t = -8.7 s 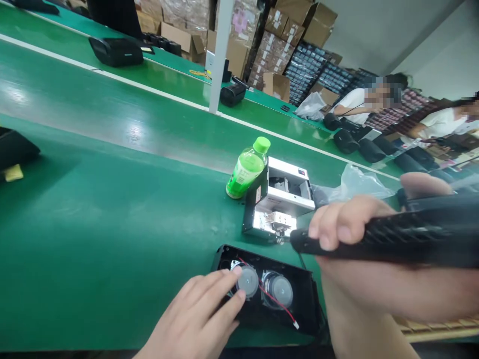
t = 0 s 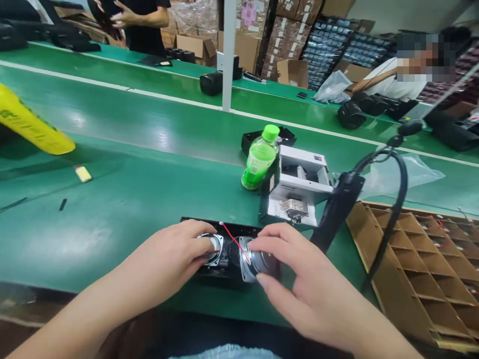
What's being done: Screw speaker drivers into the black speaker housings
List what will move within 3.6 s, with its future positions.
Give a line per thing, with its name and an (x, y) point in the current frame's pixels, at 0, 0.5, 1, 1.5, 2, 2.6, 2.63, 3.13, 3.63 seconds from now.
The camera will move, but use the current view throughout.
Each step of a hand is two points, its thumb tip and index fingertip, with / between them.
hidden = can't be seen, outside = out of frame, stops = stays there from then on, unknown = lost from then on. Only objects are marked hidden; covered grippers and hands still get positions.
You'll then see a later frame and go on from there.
black electric screwdriver: (337, 211) (337, 211) (337, 211) (337, 211) (337, 211) (337, 211) (337, 211) (337, 211) (354, 217)
silver speaker driver with red wire: (256, 259) (245, 256) (244, 256) (243, 254) (242, 253) (241, 252) (242, 252) (243, 251) (273, 263)
left hand: (203, 250)/(215, 257) (204, 258)/(213, 258) (203, 250)/(218, 254) (201, 251)/(220, 250) (202, 249)/(215, 247) (203, 253)/(216, 249) (204, 253)/(216, 248) (194, 273)/(209, 215) (237, 272)/(249, 242)
right hand: (269, 276)/(249, 253) (249, 269)/(238, 251) (248, 270)/(238, 245) (245, 269)/(237, 245) (242, 271)/(236, 245) (240, 271)/(235, 246) (241, 271)/(235, 246) (251, 264)/(249, 241) (349, 216)/(334, 214)

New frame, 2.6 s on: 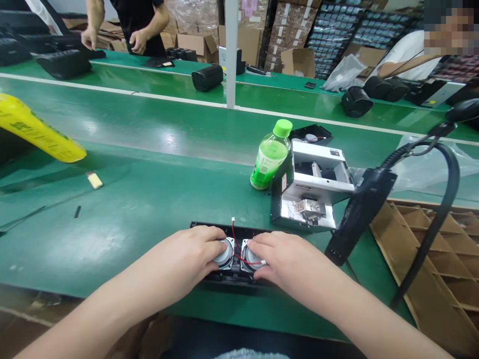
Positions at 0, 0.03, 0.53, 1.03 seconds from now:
black electric screwdriver: (361, 214) (361, 214) (361, 214) (380, 217)
silver speaker driver with red wire: (253, 255) (254, 255) (255, 255) (289, 269)
left hand: (215, 257)/(227, 253) (215, 258)/(227, 253) (206, 279)/(218, 218) (251, 278)/(262, 247)
right hand: (254, 276)/(247, 249) (254, 276)/(247, 249) (266, 271)/(262, 246) (375, 216)/(354, 213)

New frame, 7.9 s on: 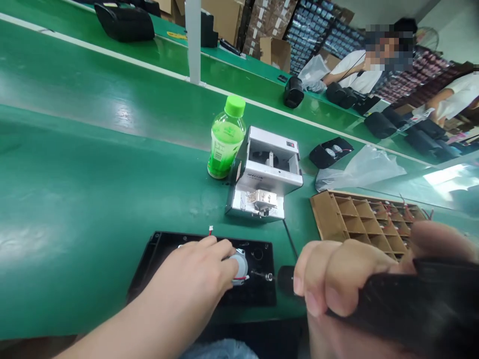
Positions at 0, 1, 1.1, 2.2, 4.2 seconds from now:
black electric screwdriver: (404, 297) (343, 305) (339, 309) (411, 283) (240, 263)
left hand: (220, 275)/(229, 282) (226, 277)/(228, 281) (226, 278)/(227, 282) (222, 285)/(231, 288) (227, 314)/(238, 290)

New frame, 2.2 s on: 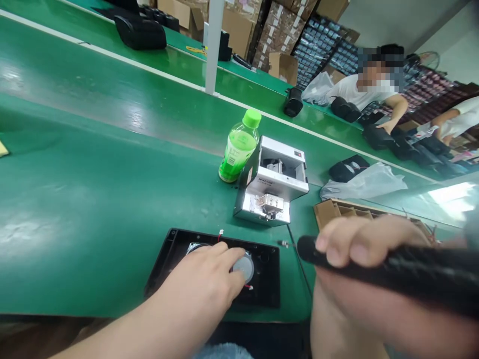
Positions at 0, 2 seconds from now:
black electric screwdriver: (400, 267) (263, 245)
left hand: (230, 280)/(238, 283) (237, 304)/(246, 285)
right hand: outside/(372, 230) (288, 264)/(242, 214)

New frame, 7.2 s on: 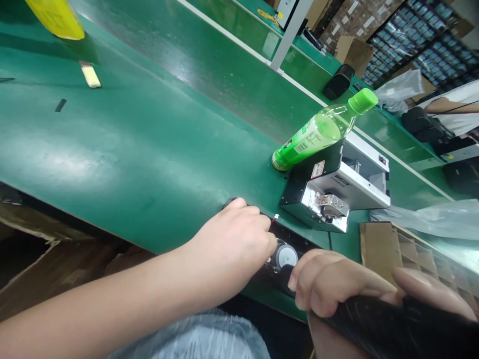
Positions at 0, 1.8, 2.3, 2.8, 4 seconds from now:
left hand: (261, 249)/(255, 260) (264, 275)/(259, 259) (266, 266)/(256, 252) (264, 253)/(263, 259) (258, 240)/(251, 255)

